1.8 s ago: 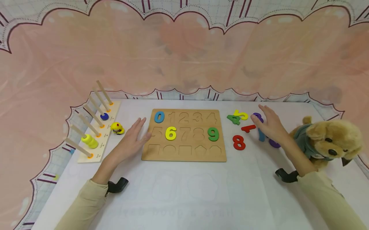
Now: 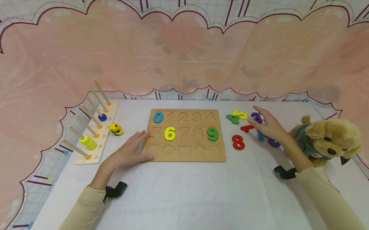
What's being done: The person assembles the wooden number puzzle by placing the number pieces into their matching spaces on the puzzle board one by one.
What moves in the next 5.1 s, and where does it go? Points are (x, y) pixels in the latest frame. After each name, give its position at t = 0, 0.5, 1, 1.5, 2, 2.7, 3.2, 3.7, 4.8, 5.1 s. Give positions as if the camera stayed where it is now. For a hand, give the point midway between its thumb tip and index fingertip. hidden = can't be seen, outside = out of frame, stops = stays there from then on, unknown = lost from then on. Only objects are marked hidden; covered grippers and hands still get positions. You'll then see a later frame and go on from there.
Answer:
right hand: (247, 113) (243, 118) (241, 121) (239, 126) (236, 128) (237, 130) stops

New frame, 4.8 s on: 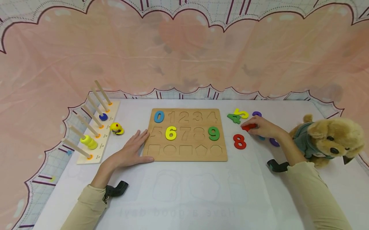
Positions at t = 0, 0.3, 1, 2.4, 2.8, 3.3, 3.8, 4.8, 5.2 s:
red wooden number 1: (249, 127) (249, 127) (248, 127) (247, 118) (243, 116) (237, 113) (231, 113) (216, 116) (205, 114)
right hand: (240, 129) (240, 129) (240, 129) (241, 117) (237, 113) (231, 111) (225, 112) (210, 116) (198, 115)

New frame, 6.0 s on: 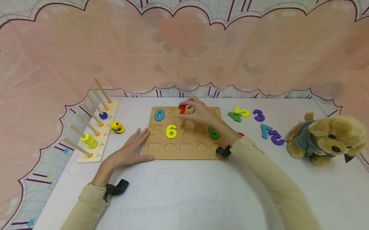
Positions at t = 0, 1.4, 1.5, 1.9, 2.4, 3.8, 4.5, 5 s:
red wooden number 1: (183, 110) (172, 116) stops
right hand: (175, 111) (165, 118) (165, 117) (165, 118) (165, 118) (215, 103) (249, 114) (245, 116)

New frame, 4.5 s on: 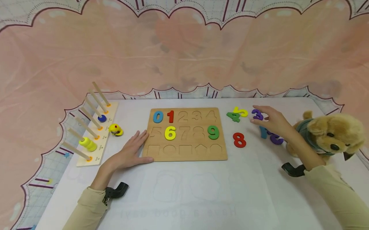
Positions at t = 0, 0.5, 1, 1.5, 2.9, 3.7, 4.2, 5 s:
yellow wooden number 2: (240, 112) (240, 112) (240, 112) (240, 111) (240, 111) (240, 111) (241, 106) (210, 109)
right hand: (247, 114) (243, 115) (238, 110) (234, 111) (235, 113) (236, 112) (236, 108) (206, 111)

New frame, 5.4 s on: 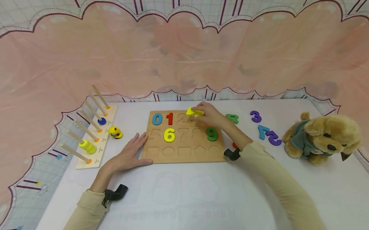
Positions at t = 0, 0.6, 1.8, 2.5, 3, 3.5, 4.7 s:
yellow wooden number 2: (194, 112) (187, 112) (184, 110) (184, 111) (183, 110) (182, 109) (182, 117)
right hand: (189, 114) (182, 114) (180, 108) (177, 108) (177, 107) (177, 110) (177, 118)

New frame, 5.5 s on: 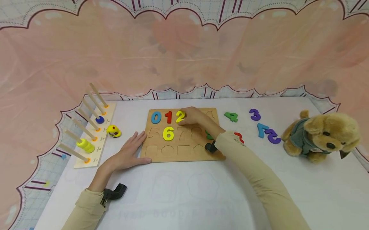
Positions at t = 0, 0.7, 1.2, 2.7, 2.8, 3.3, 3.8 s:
right hand: (175, 117) (207, 110) (232, 108) (248, 114) (249, 114) unknown

